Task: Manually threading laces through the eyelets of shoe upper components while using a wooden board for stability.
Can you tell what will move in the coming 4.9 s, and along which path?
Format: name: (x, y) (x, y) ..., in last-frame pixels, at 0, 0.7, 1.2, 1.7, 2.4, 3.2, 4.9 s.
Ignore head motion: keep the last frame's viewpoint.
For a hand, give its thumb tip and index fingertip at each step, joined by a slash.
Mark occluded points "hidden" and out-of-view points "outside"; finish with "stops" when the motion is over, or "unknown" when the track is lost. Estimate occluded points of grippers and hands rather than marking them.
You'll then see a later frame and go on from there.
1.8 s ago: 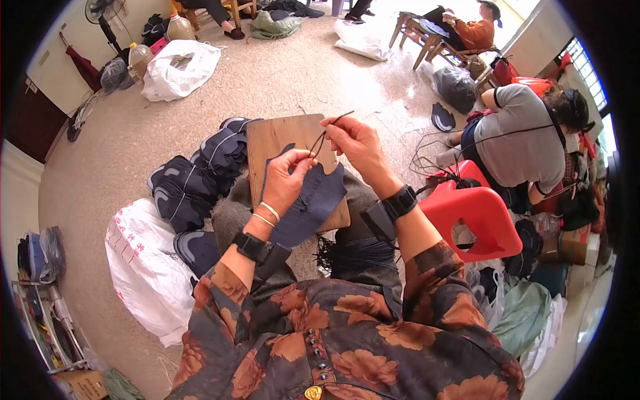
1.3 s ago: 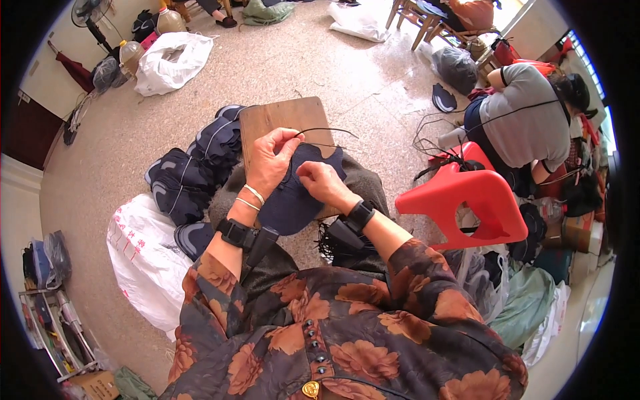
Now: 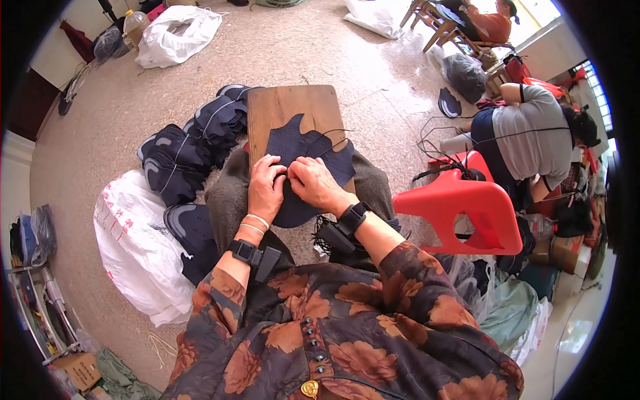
black shoelace: (316, 143) (317, 151) (322, 153) (323, 152) (327, 157) (334, 120) (335, 120)
left hand: (282, 177)/(284, 170) (292, 185)/(286, 174) (296, 191)/(287, 169) (308, 176)/(299, 167) (308, 171)/(304, 169) (313, 181)/(300, 153) (320, 166)/(313, 159)
right hand: (294, 181)/(296, 179) (309, 179)/(312, 177) (314, 171)/(317, 169) (320, 171)/(310, 171) (311, 163)/(310, 173) (338, 105)/(337, 116) (351, 86)/(351, 95)

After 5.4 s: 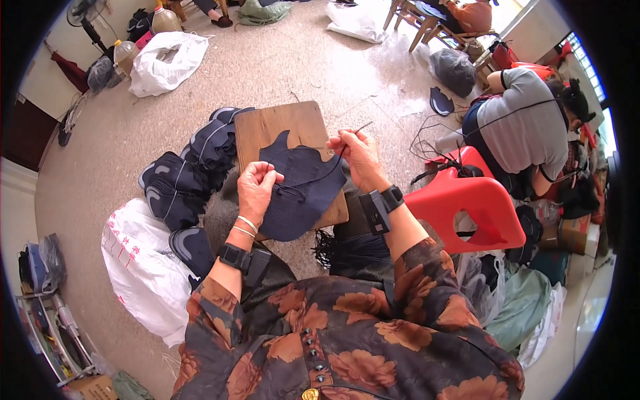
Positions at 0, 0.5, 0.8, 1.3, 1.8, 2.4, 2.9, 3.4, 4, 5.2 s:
black shoelace: (301, 184) (297, 191) (294, 194) (305, 191) (306, 186) (304, 183) (306, 183) (307, 184) (304, 186) (288, 185)
left hand: (273, 169)/(272, 163) (252, 162)/(255, 159) (259, 163)/(262, 168) (295, 178)/(291, 178) (299, 188)/(297, 183) (296, 187)/(297, 177) (299, 182)/(296, 177) (296, 183)/(294, 179) (286, 179)/(285, 174) (232, 166)/(232, 167)
right hand: (342, 129)/(338, 131) (357, 151)/(344, 160) (332, 185)/(329, 184) (320, 192)/(322, 191) (312, 190)/(316, 189) (313, 182)/(316, 181) (319, 176)/(315, 174) (324, 175)/(316, 174) stops

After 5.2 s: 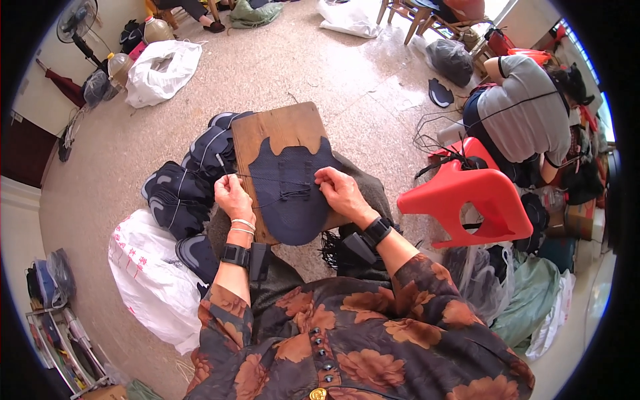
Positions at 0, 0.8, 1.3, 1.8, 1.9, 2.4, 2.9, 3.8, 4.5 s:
left hand: (231, 173)/(232, 174) (277, 160)/(278, 164) (267, 175)/(268, 179) (243, 151)/(251, 152) (249, 153)/(254, 156) (274, 188)/(273, 186) (271, 188)/(267, 188) (275, 190)/(270, 188) (276, 191)/(272, 191)
right hand: (324, 181)/(318, 176) (305, 167)/(303, 162) (339, 167)/(330, 171) (328, 175)/(322, 184) (326, 174)/(323, 184) (299, 185)/(296, 184) (299, 185)/(295, 184) (307, 173)/(300, 175) (306, 175)/(300, 176)

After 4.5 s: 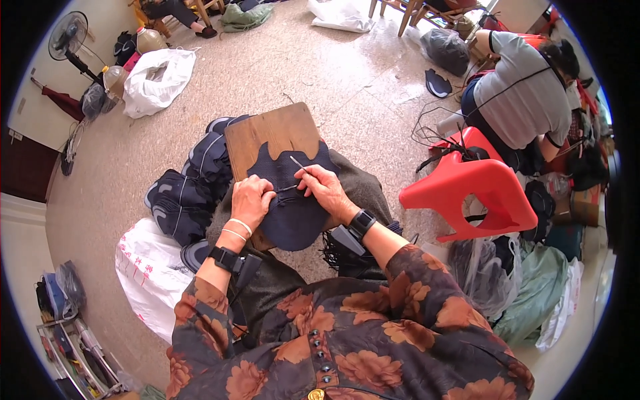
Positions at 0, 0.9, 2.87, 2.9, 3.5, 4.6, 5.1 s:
navy fabric shoe upper: (292, 197) (293, 198) (301, 195) (302, 195) (300, 195) (307, 195) (307, 195)
black shoelace: (290, 196) (284, 194) (311, 186) (313, 185) (301, 191) (312, 191) (312, 192)
left hand: (274, 193)/(270, 193) (276, 194)/(273, 191) (288, 191)/(279, 187) (289, 192)/(280, 187) (273, 186)/(267, 182) (307, 188)/(305, 187) (309, 188)/(306, 178)
right hand: (303, 176)/(297, 177) (292, 186)/(293, 183) (368, 162)/(363, 163) (367, 162)/(362, 162) (351, 168)/(349, 166) (331, 179)/(326, 176) (327, 180)/(329, 180)

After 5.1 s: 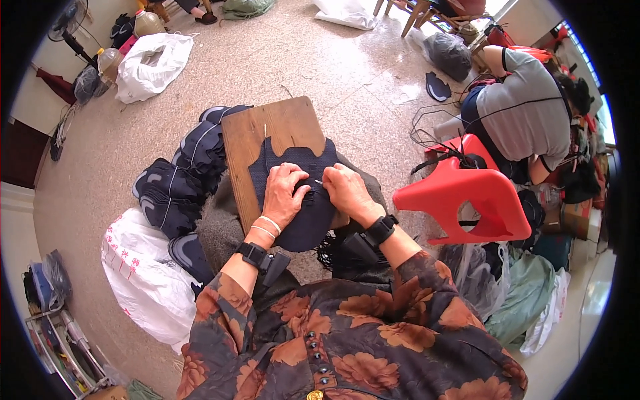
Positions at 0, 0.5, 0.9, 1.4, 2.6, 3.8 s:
black shoelace: (310, 192) (305, 183) (307, 186) (309, 186) (296, 189) (287, 193)
left hand: (307, 188)/(305, 177) (301, 180)/(300, 170) (301, 182)/(300, 173) (301, 180)/(303, 176) (290, 171)/(289, 167) (269, 185)/(267, 185)
right hand: (326, 180)/(328, 180) (318, 175)/(316, 170) (317, 176)/(320, 175) (327, 172)/(321, 170) (303, 184)/(297, 171) (303, 182)/(297, 175)

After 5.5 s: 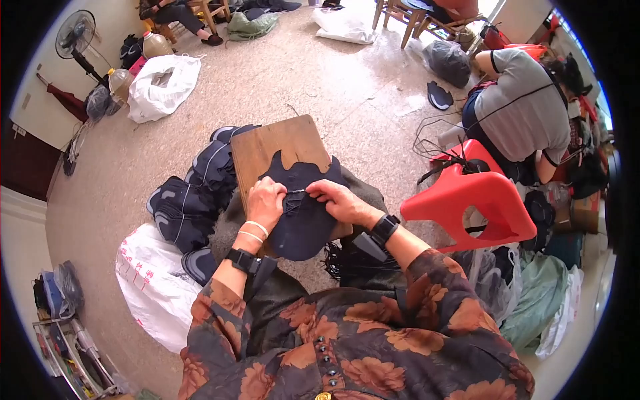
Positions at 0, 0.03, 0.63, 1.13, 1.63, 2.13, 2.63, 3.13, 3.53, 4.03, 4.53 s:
navy fabric shoe upper: (301, 208) (301, 208) (297, 208) (297, 209) (304, 208) (304, 210) (308, 210) (314, 210) (317, 209) (317, 209) (309, 208)
black shoelace: (295, 201) (295, 201) (290, 201) (291, 200) (304, 203) (304, 204) (309, 202) (319, 204) (321, 198) (318, 198) (309, 198)
left hand: (283, 193)/(281, 193) (283, 193)/(281, 193) (281, 188)/(282, 189) (278, 188)/(281, 187) (278, 189)/(283, 189) (294, 199)/(287, 192) (295, 198)/(288, 190) (316, 197)/(313, 190) (318, 199)/(318, 187) (316, 193)/(316, 188) (295, 180)/(293, 181)
right hand: (322, 205)/(308, 193) (322, 203)/(309, 192) (297, 190)/(294, 186) (304, 190)/(303, 189) (345, 192)/(348, 193) (333, 188)/(321, 182) (340, 183)/(332, 179) (338, 190)/(341, 193) (333, 193)/(336, 193) (329, 189)/(333, 188) (331, 188)/(331, 186)

